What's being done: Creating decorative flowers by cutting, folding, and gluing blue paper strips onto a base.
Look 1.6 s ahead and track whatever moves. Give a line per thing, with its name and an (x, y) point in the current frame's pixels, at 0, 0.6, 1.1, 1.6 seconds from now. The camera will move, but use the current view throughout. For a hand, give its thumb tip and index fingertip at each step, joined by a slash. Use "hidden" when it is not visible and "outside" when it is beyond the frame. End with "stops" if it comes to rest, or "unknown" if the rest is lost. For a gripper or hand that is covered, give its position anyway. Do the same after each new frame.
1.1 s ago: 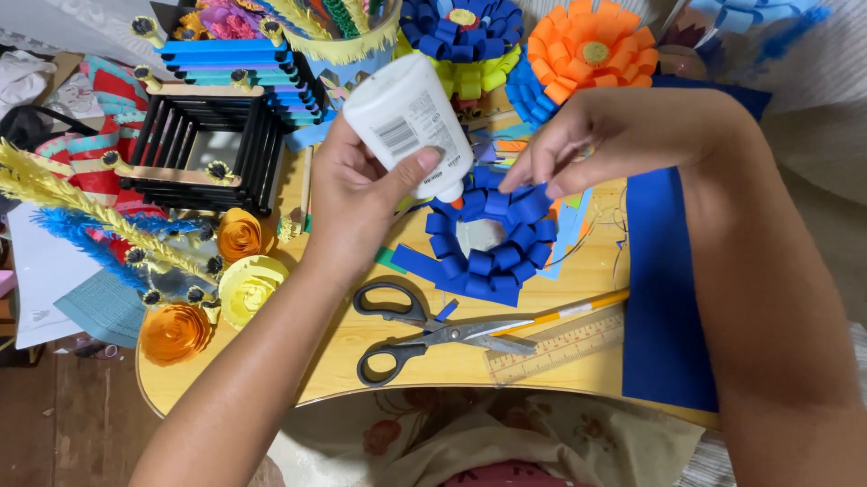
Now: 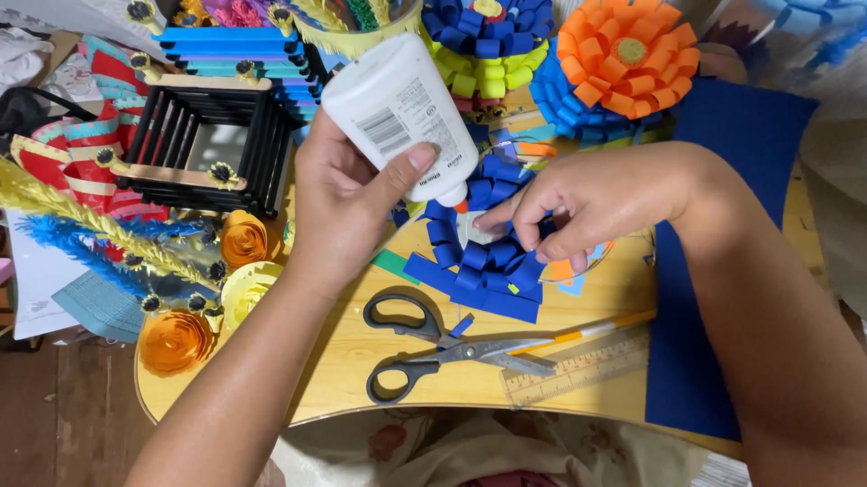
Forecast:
white glue bottle: (401, 119) (414, 125) (417, 125) (421, 129)
left hand: (427, 155)/(389, 84) (440, 160)/(408, 92) (443, 162)/(412, 94) (446, 166)/(412, 93)
right hand: (545, 258)/(562, 266) (552, 259)/(577, 255) (549, 267)/(573, 262) (548, 262)/(570, 260)

